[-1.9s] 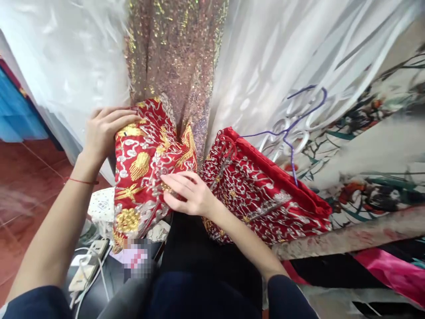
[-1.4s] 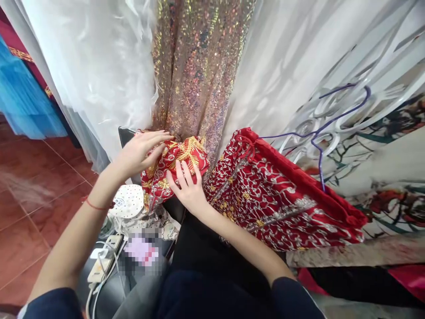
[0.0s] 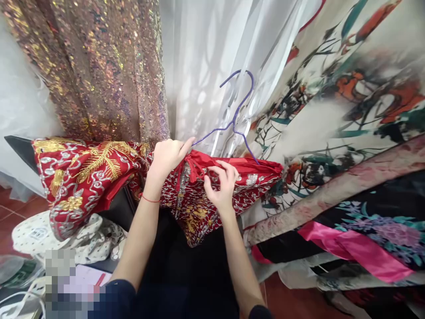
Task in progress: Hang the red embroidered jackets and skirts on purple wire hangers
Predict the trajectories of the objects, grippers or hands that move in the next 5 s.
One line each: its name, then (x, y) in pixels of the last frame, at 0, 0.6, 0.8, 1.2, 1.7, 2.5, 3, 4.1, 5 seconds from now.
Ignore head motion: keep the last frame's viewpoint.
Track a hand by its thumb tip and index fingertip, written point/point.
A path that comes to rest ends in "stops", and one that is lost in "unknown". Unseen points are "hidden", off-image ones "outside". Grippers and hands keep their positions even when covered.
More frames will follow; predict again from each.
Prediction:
red skirt with silver embroidery: (212, 195) (219, 188) (223, 187) (220, 188) (220, 185) (226, 186) (225, 184) (220, 187) (229, 187)
left hand: (191, 142)/(182, 156) (199, 154)/(186, 164) (198, 155)/(187, 166) (197, 153)/(187, 163) (198, 153)/(187, 163) (199, 157)/(187, 165) (200, 156)/(188, 165) (200, 157)/(190, 166) (202, 182)/(190, 164)
right hand: (206, 176)/(209, 168) (195, 184)/(193, 182) (199, 193)/(195, 191) (218, 215)/(211, 222) (231, 204)/(229, 204) (193, 179)/(197, 182) (198, 202)/(200, 203) (266, 223)/(251, 233) (187, 179)/(189, 185)

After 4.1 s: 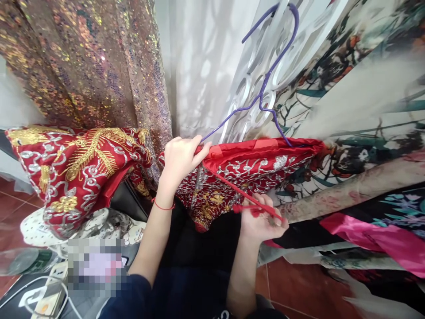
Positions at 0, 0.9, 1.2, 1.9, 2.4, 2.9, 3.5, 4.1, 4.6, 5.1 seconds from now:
red skirt with silver embroidery: (232, 177) (243, 177) (244, 177) (243, 177) (231, 170) (229, 171) (225, 174) (229, 177) (229, 187) (229, 195)
left hand: (209, 143)/(196, 154) (212, 173)/(197, 151) (205, 152)/(191, 154) (202, 142)/(193, 147) (201, 139)/(193, 141) (179, 128)/(178, 123) (159, 132)/(164, 132) (156, 129)/(160, 133) (175, 143)/(174, 142) (213, 180)/(210, 171)
right hand: (285, 216)/(266, 224) (194, 170)/(197, 176) (195, 164)/(194, 168) (194, 156)/(194, 167) (186, 189)/(189, 199) (305, 175)/(301, 175) (303, 164)/(298, 156) (326, 165)/(304, 159) (317, 170)/(295, 172) (302, 189)/(287, 183)

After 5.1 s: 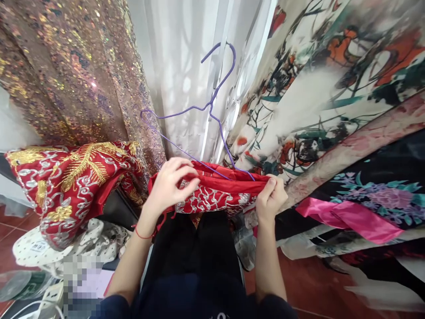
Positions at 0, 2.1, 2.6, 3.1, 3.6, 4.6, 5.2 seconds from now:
red skirt with silver embroidery: (212, 192) (85, 158) (40, 213) (27, 220) outside (148, 172) (180, 184)
left hand: (197, 180)/(194, 172) outside outside unknown
right hand: (273, 180)/(264, 177) (154, 136)/(146, 121) (52, 198)/(25, 186) (57, 214)/(34, 195) (30, 154)/(26, 153) (185, 174)/(189, 155) (192, 201)/(198, 189)

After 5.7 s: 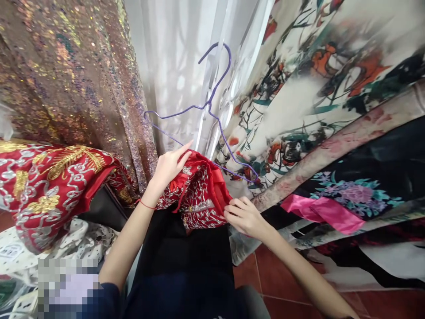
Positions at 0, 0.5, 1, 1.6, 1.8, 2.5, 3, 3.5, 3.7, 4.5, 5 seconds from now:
red skirt with silver embroidery: (198, 192) (199, 189) (196, 189) (206, 184) (204, 187) (196, 191) (190, 182) (188, 179) (187, 180) (192, 175) (192, 178)
left hand: (188, 153)/(189, 144) (187, 159)/(180, 161) (184, 162)/(176, 164) (189, 166)/(184, 173) (189, 166)/(183, 172) (167, 189)/(162, 195) (132, 128)/(135, 138) (100, 111)/(109, 118) (105, 106)/(115, 113) (124, 119)/(132, 134) (148, 129)/(138, 119)
right hand: (227, 212)/(226, 214) (252, 185)/(249, 187) (249, 179)/(243, 178) (243, 140)/(235, 144) (228, 142)/(223, 146) (219, 147)/(216, 144) (220, 146)/(216, 144) (222, 149)/(220, 151) (221, 149)/(220, 150) (233, 147)/(235, 138) (226, 166)/(230, 158)

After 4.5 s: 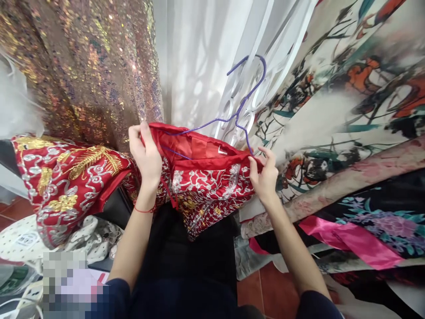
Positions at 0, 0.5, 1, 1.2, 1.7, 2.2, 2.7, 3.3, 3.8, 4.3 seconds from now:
red skirt with silver embroidery: (206, 184) (205, 187) (202, 189) (200, 190) (204, 182) (194, 169) (186, 167) (181, 169) (183, 171) (181, 166)
left hand: (145, 123)/(150, 138) (166, 134)/(157, 123) (161, 140)/(174, 138) (160, 143)/(172, 136) (186, 125)/(179, 119) (185, 121)/(183, 129) (182, 141)/(167, 136) (180, 126)/(180, 142) (183, 139)/(184, 140) (183, 136)/(183, 143)
right hand: (251, 158)/(253, 148) (241, 178)/(246, 169) (200, 150)/(194, 150) (204, 136)/(195, 140) (203, 128)/(197, 131) (196, 127)/(197, 129) (186, 128)/(189, 127) (178, 122)/(171, 121) (167, 90)/(164, 86) (201, 147)/(202, 137)

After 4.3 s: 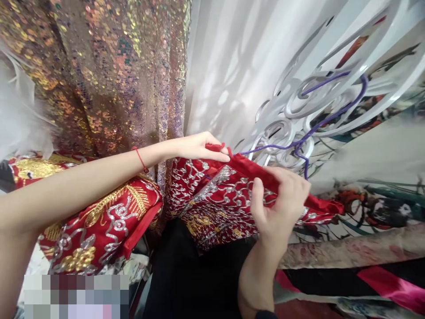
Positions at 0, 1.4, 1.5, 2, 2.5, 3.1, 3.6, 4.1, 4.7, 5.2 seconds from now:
red skirt with silver embroidery: (226, 199) (225, 198) (225, 196) (233, 193) (231, 193) (234, 194) (234, 195) (237, 192) (242, 191) (242, 191)
left hand: (229, 160)/(222, 167) (231, 159)/(223, 155) (231, 156)/(220, 155) (230, 155)/(219, 155) (231, 155)/(219, 155) (232, 155)/(216, 154) (233, 154)/(216, 153) (233, 154)/(217, 151) (236, 153)/(214, 149) (236, 153)/(213, 148)
right hand: (254, 177)/(260, 166) (250, 164)/(243, 160) (250, 173)/(246, 168) (182, 198)/(182, 197) (184, 195)/(185, 193) (185, 189)/(184, 192) (185, 188)/(184, 191) (187, 192)/(184, 193) (187, 195)/(186, 196) (191, 194)/(189, 195)

